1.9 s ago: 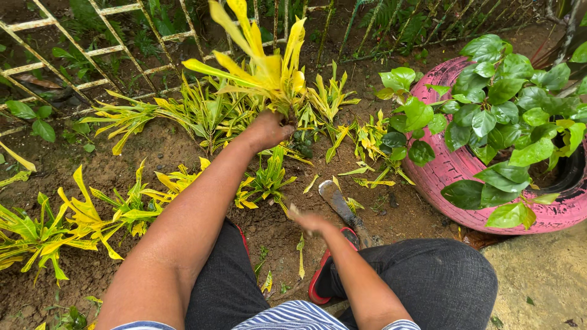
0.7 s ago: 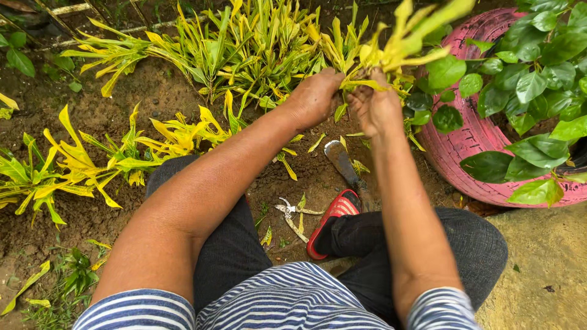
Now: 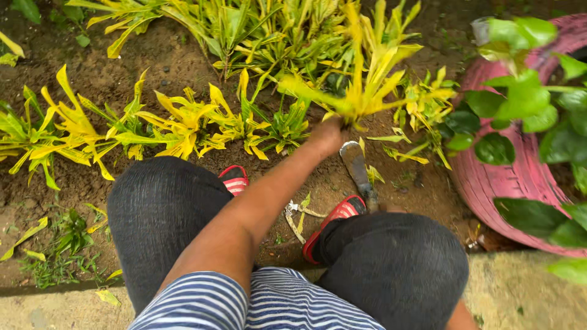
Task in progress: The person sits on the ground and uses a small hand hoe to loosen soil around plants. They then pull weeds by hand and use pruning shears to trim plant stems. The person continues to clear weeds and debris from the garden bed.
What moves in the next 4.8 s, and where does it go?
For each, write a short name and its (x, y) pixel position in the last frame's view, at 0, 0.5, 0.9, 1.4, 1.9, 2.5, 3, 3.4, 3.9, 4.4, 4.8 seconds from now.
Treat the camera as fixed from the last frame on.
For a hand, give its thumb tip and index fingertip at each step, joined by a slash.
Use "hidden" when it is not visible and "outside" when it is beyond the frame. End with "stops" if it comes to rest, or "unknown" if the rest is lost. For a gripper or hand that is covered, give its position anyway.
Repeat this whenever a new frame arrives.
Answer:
yellow-leaved croton cutting: (356, 96) (323, 100) (323, 106) (317, 102) (321, 106) (326, 129) (324, 140) stops
muddy digging blade with handle: (362, 179) (368, 178) (370, 166) (368, 159) (357, 152) (356, 175) (397, 187) (375, 174) (389, 173) (378, 162) (408, 184)
left hand: (349, 132)/(348, 125) (326, 121)/(324, 114) (328, 124)/(322, 112) (321, 127)/(315, 127) (326, 124)/(326, 118) (319, 147)/(320, 144) (319, 148)/(319, 142) (320, 143)/(316, 140) (321, 144)/(315, 139) (314, 156)/(314, 150) (318, 144)/(315, 142)
right hand: (374, 192)/(380, 181) (378, 203)/(386, 197) (383, 184)/(389, 159) (382, 176)/(386, 150) (372, 159)/(374, 145) (367, 193)/(373, 171) (411, 208)/(421, 187) (390, 182)/(391, 172) (399, 192)/(410, 176) (382, 171)/(390, 155) (421, 206)/(433, 188)

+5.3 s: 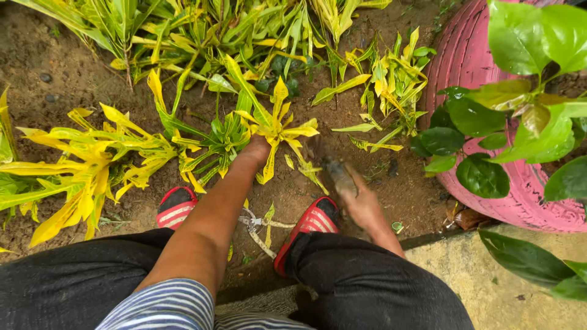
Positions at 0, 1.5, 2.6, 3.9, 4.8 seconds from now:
yellow-leaved croton cutting: (275, 134) (289, 127) (284, 131) (287, 150) (291, 140)
muddy digging blade with handle: (330, 166) (348, 169) stops
left hand: (271, 140)/(268, 128) (291, 123)/(282, 117) (281, 139)/(275, 114) (284, 134)/(281, 125) (280, 156)/(276, 129)
right hand: (342, 187)/(351, 166) (296, 147)/(297, 135) (291, 142)/(293, 125) (290, 136)/(293, 131) (337, 156)/(334, 134)

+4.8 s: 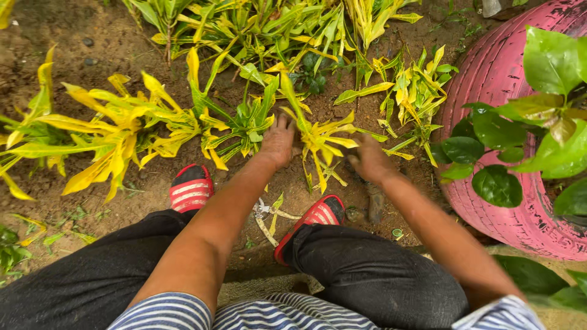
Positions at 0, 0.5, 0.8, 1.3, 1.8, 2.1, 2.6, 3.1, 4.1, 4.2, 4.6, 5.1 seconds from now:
muddy digging blade with handle: (371, 188) (369, 176) (381, 195) (344, 196) (365, 200) (376, 209) (344, 197) (377, 202) (383, 162) (376, 156) (380, 178) (365, 188)
left hand: (296, 153)/(295, 126) (279, 164)/(292, 135) (281, 168)/(290, 142) (295, 178)/(310, 154) (293, 183)/(291, 178) (286, 171)/(288, 140) (299, 170)/(289, 140) (302, 148)/(286, 127) (293, 159)/(286, 119) (294, 158)/(287, 118) (280, 150)/(287, 124) (292, 179)/(294, 163)
right hand: (353, 158)/(351, 137) (370, 195)/(392, 181) (401, 223)/(411, 209) (368, 220)/(379, 213) (375, 218)/(384, 199) (395, 241)/(402, 219) (359, 221)/(370, 204) (390, 228)/(401, 209) (389, 185)/(404, 164) (374, 172)/(390, 151) (389, 204)/(404, 185) (369, 202)/(377, 181)

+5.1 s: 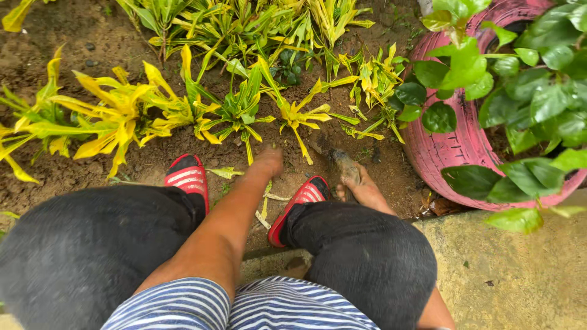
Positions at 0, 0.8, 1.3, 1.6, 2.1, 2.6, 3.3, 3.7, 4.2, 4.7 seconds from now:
muddy digging blade with handle: (337, 157) (351, 181) (323, 172) (328, 165) (307, 174) (306, 169) (330, 153) (336, 132) (331, 131) (333, 128)
left hand: (277, 171)/(278, 158) (285, 171)/(281, 162) (281, 167)/(284, 144) (266, 173)/(265, 164) (263, 163)/(240, 147) (262, 162)/(250, 150) (288, 143)/(271, 113) (288, 145)/(271, 111) (287, 146)/(275, 109) (269, 115)/(268, 96)
right hand: (344, 177)/(350, 163) (375, 216)/(372, 176) (343, 197)/(343, 172) (352, 188)/(359, 177) (325, 192)/(331, 183) (314, 182)/(326, 174) (345, 162)/(336, 174) (342, 138)/(340, 151) (339, 131)/(343, 138) (346, 130)/(337, 136)

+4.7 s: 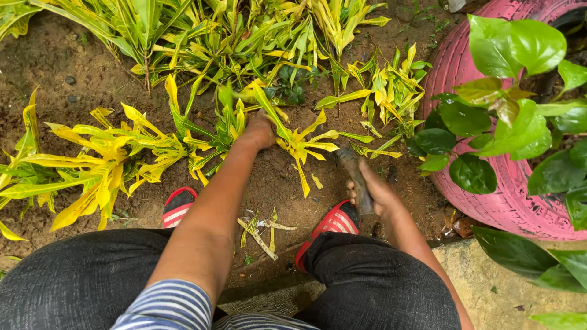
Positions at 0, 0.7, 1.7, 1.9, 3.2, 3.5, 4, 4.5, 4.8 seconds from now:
muddy digging blade with handle: (345, 156) (347, 153) (320, 141) (333, 149) (337, 139) (341, 149) (369, 168) (360, 166) (361, 166)
small dark green weed: (290, 86) (307, 92) hidden hidden hidden (290, 87) (293, 92) (265, 61) hidden
left hand: (272, 133)/(270, 110) (293, 103)/(287, 87) (269, 87)/(270, 84) (263, 90)/(264, 87) (265, 96)/(258, 94) (261, 98)/(256, 96) (293, 107)/(279, 108) (254, 62)/(249, 50) (267, 81)/(244, 44)
right hand: (360, 163)/(349, 163) (365, 182)/(364, 170) (329, 169)/(336, 143) (337, 179)/(346, 150) (348, 173)/(355, 152) (343, 168)/(350, 154) (380, 194)/(376, 186) (367, 191)/(372, 172) (358, 182)/(356, 175)

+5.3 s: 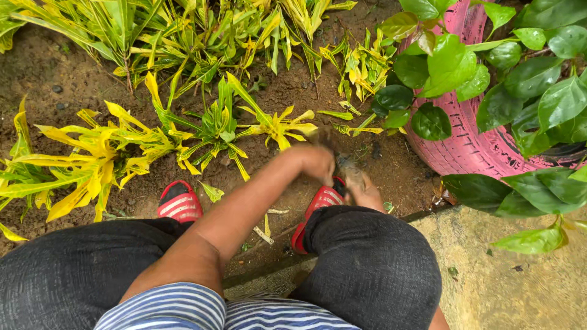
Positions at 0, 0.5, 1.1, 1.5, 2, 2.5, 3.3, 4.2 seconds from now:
muddy digging blade with handle: (342, 162) (333, 151) (335, 161) (358, 168) (344, 152) (355, 163) (355, 163) (384, 168)
left hand: (329, 190)/(324, 180) (296, 186)/(307, 174) (287, 174)/(283, 172) (278, 173)/(273, 170) (279, 152)/(266, 136) (269, 150)/(274, 133) (266, 148)/(264, 124) (286, 76)/(275, 49)
right hand: (347, 184)/(352, 176) (343, 174)/(346, 161) (350, 181)/(354, 174) (376, 190)/(375, 184) (340, 172)/(344, 154) (289, 151)/(291, 148) (319, 154)/(326, 136) (391, 190)/(396, 173)

